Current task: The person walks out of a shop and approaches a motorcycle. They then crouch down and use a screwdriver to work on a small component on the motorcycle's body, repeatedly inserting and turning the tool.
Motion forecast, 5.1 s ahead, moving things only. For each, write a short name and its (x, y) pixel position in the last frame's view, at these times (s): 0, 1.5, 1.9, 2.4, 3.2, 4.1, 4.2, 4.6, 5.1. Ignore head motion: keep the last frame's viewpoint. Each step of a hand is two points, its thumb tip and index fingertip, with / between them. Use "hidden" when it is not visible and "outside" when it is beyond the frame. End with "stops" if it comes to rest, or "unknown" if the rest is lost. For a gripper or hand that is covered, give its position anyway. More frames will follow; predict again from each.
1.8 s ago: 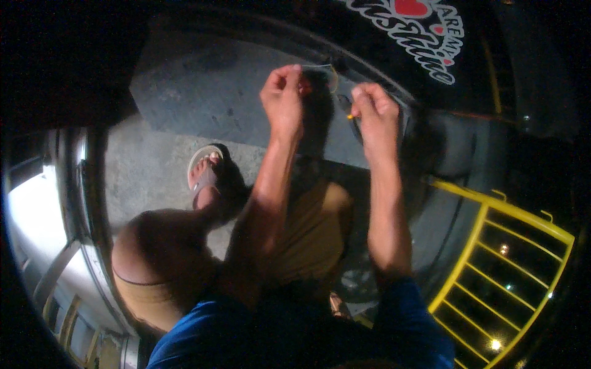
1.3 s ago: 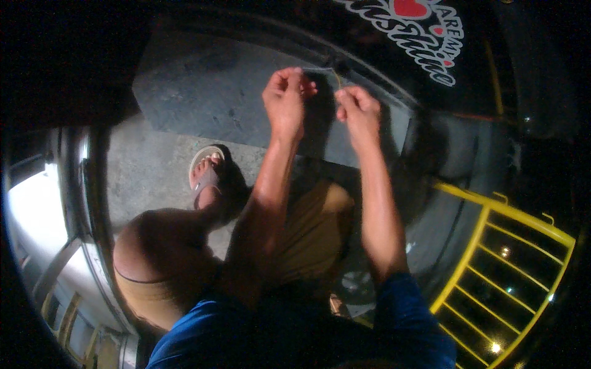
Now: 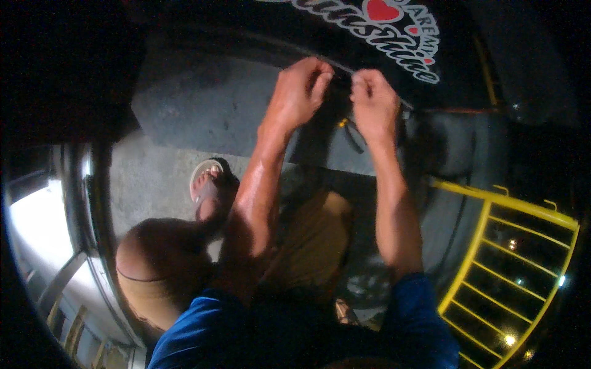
black and yellow pliers: (344, 124) (351, 91) (356, 89) (350, 88) (349, 87) (351, 90) stops
thin green and yellow wires: (338, 76) hidden hidden hidden hidden hidden (324, 68) (328, 66) hidden
left hand: (329, 75)/(325, 72) (330, 74)/(325, 73) (341, 83)/(330, 83) (340, 80)/(321, 83) (341, 80)/(317, 83) (343, 85)/(317, 83) stops
right hand: (350, 84)/(355, 82) (350, 103)/(360, 111) (357, 100)/(365, 111) (354, 97)/(359, 111) (352, 97)/(352, 112) (354, 101)/(362, 115) (355, 101)/(362, 115) (356, 99)/(360, 115) (355, 102)/(356, 116)

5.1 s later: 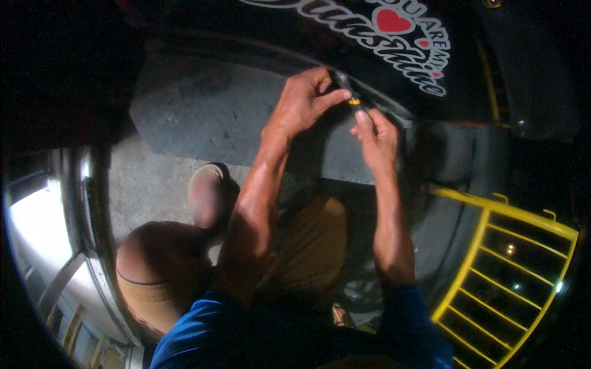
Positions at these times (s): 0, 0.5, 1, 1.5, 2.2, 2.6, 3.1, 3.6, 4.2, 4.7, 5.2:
black and yellow pliers: (356, 101) (359, 105) (349, 138) stops
thin green and yellow wires: hidden hidden hidden hidden (327, 90) (324, 89) (326, 88) (328, 89) (327, 88) (327, 89) (344, 100)
left hand: (347, 95)/(316, 93) (349, 99)/(313, 94) (332, 95)/(324, 91) (291, 78)/(291, 71) (315, 94)/(314, 89) (300, 94)/(301, 97) (322, 109)/(316, 109) (298, 84)/(303, 84) (311, 102)/(310, 103) (330, 109)/(328, 101) (337, 104)/(336, 95)
right hand: (358, 111)/(359, 126) (362, 115)/(360, 130) (346, 147)/(355, 151) (336, 104)/(334, 96) (340, 100)/(336, 101) (342, 101)/(340, 100) (345, 103)/(347, 102) (345, 105)/(347, 103) (353, 101)/(352, 103) (340, 106)/(345, 103) (353, 97)/(353, 99)

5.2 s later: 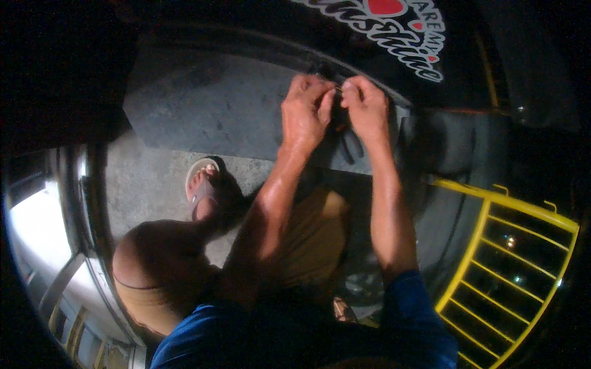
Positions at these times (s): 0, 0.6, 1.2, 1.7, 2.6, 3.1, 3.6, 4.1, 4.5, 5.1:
black and yellow pliers: (343, 132) (348, 125) (345, 117) (344, 111) (341, 105) (344, 101) (349, 97) (355, 93) stops
left hand: (331, 92)/(329, 83) (330, 86)/(331, 77) (331, 87)/(332, 78) (329, 84)/(329, 75) (325, 80)/(320, 76) (324, 77)/(319, 75) (329, 77)/(323, 72) (338, 81)/(328, 72) (338, 81)/(326, 75) (337, 86)/(324, 72)
right hand: (346, 85)/(347, 87) (348, 139)/(353, 135) (336, 130)/(345, 134) (341, 122)/(347, 127) (337, 118)/(345, 119) (342, 115)/(351, 114) (349, 111)/(357, 110) (357, 106)/(362, 108) (358, 105)/(362, 109) (361, 102)/(362, 108)

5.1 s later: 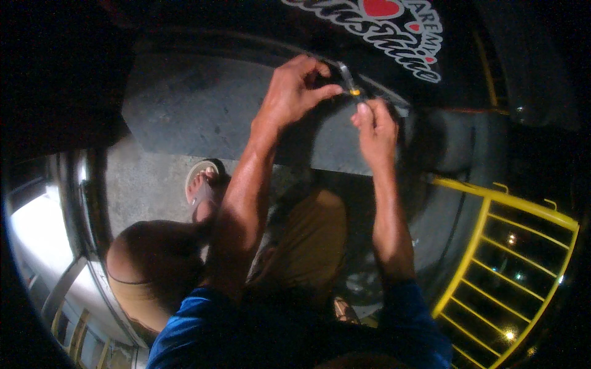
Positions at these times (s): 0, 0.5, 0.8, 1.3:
black and yellow pliers: (356, 92) (357, 114) (350, 123) (347, 133)
left hand: (337, 88)/(324, 74) (321, 76)/(324, 64) (317, 74)/(324, 66) (316, 79)/(322, 68)
right hand: (361, 104)/(361, 109) (358, 124)/(358, 130) (351, 133)/(355, 136) (342, 147)/(351, 147)

